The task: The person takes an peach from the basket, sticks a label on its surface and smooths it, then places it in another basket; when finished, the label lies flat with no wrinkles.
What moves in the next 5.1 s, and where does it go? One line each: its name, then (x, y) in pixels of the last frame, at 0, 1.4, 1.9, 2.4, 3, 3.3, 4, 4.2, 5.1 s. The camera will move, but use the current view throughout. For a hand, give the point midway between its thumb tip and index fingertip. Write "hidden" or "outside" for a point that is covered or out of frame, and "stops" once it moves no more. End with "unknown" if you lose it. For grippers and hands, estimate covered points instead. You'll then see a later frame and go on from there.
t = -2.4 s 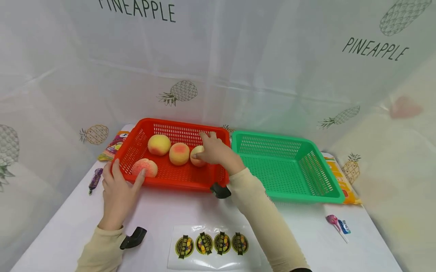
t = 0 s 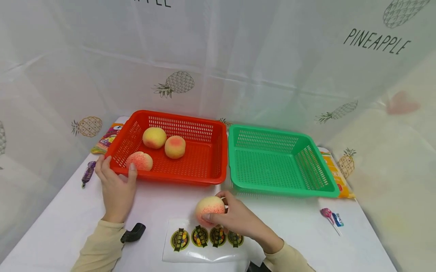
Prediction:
pink and yellow peach: (210, 211) (208, 200) (208, 202) stops
glossy white sticker sheet: (208, 240) (208, 240) (208, 240) (208, 240) (208, 240) (208, 239) (221, 250) (229, 255) (227, 259)
round black and gold label: (180, 240) (180, 240) (180, 240) (180, 240) (180, 240) (180, 240) (193, 247) (203, 245) (205, 249)
round black and gold label: (200, 236) (200, 236) (200, 236) (200, 236) (200, 236) (200, 236) (213, 246) (224, 249) hidden
left hand: (117, 163) (118, 163) (119, 162) (119, 163) (143, 208) (160, 246) (190, 246) (198, 242) (199, 243)
right hand: (210, 212) (210, 198) (209, 206) (218, 212) (227, 233) (227, 232) (242, 250) (234, 249) (203, 261)

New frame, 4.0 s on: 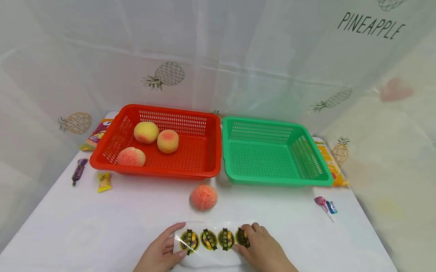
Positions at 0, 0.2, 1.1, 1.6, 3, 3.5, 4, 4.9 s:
pink and yellow peach: (204, 197) (204, 197) (204, 197) (204, 197) (204, 197) (206, 198) (208, 205) (210, 207)
glossy white sticker sheet: (217, 243) (225, 248) (222, 252) (221, 255) (210, 256) stops
round black and gold label: (189, 242) (199, 239) (200, 243) (198, 240) (220, 212) (228, 207) (235, 194) (223, 204)
round black and gold label: (209, 240) (219, 242) hidden hidden (201, 258) stops
left hand: (185, 241) (193, 237) (194, 237) (188, 241) (191, 209) (210, 202) (212, 205) (215, 207)
right hand: (237, 243) (229, 243) (198, 256) (201, 251) (228, 215) (235, 210) (243, 197) (224, 213)

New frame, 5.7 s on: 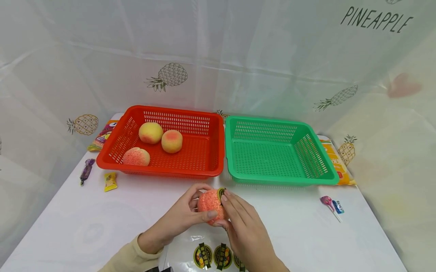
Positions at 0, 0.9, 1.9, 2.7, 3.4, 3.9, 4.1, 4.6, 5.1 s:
pink and yellow peach: (212, 206) (210, 202) (217, 213) (215, 205) (216, 204) (217, 204) (216, 199) (236, 161) (254, 154)
round black and gold label: (223, 197) (218, 197) (228, 214) (223, 203) (225, 201) (226, 200) (224, 195) (247, 158) (262, 154)
left hand: (214, 204) (214, 199) (222, 215) (219, 203) (223, 203) (223, 203) (221, 200) (241, 164) (259, 158)
right hand: (220, 214) (230, 214) (221, 206) (238, 192) (225, 194) (237, 189) (284, 170) (327, 160) (327, 161)

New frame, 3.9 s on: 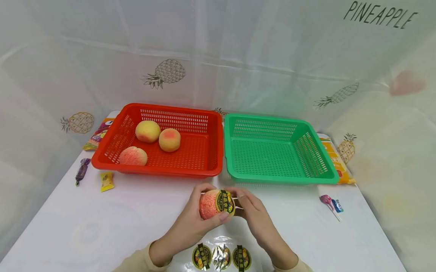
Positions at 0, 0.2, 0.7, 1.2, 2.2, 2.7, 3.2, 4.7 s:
pink and yellow peach: (216, 206) (215, 201) (236, 161) (254, 153) (249, 165) (247, 164) (248, 164) (239, 163)
round black and gold label: (225, 202) (223, 196) (246, 159) (262, 154) (256, 165) (255, 164) hidden (253, 163)
left hand: (222, 205) (220, 201) (241, 164) (258, 158) (245, 170) (245, 169) (245, 170) (113, 157)
right hand: (236, 190) (284, 170) (328, 160) stops

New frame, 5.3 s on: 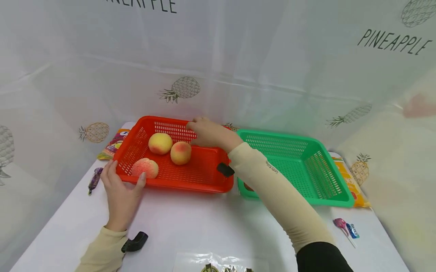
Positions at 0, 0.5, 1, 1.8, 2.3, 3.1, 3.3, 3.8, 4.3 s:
yellow peach with red blush: (181, 153) (179, 153) (180, 151) (229, 179) (230, 225) (225, 233) (225, 234) (227, 236) (234, 229)
left hand: (127, 169) (127, 169) (127, 169) (126, 169) (127, 169) (127, 170) (127, 170) (134, 191) (177, 266)
right hand: (187, 138) (174, 151) (177, 151) (229, 181) (227, 227) (222, 233) (220, 233) (219, 234) (232, 227)

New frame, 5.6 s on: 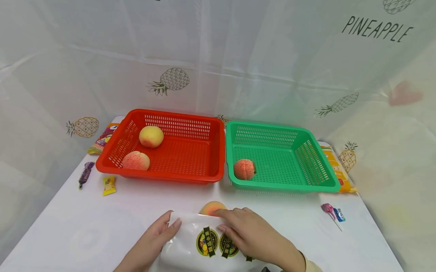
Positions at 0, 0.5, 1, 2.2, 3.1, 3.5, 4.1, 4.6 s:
yellow peach with red blush: (214, 212) (214, 212) (214, 212) (214, 212) (217, 211) (214, 200) (215, 204) (215, 206)
glossy white sticker sheet: (214, 245) (218, 237) (215, 240) hidden (208, 252) stops
round black and gold label: (207, 242) (214, 232) (217, 231) (230, 214) (236, 206) (235, 208) (227, 213) (220, 214)
left hand: (183, 225) (197, 230) (200, 227) unknown
right hand: (217, 227) (223, 217) (212, 234) (234, 216) (238, 204) (236, 204) (226, 210) (217, 211)

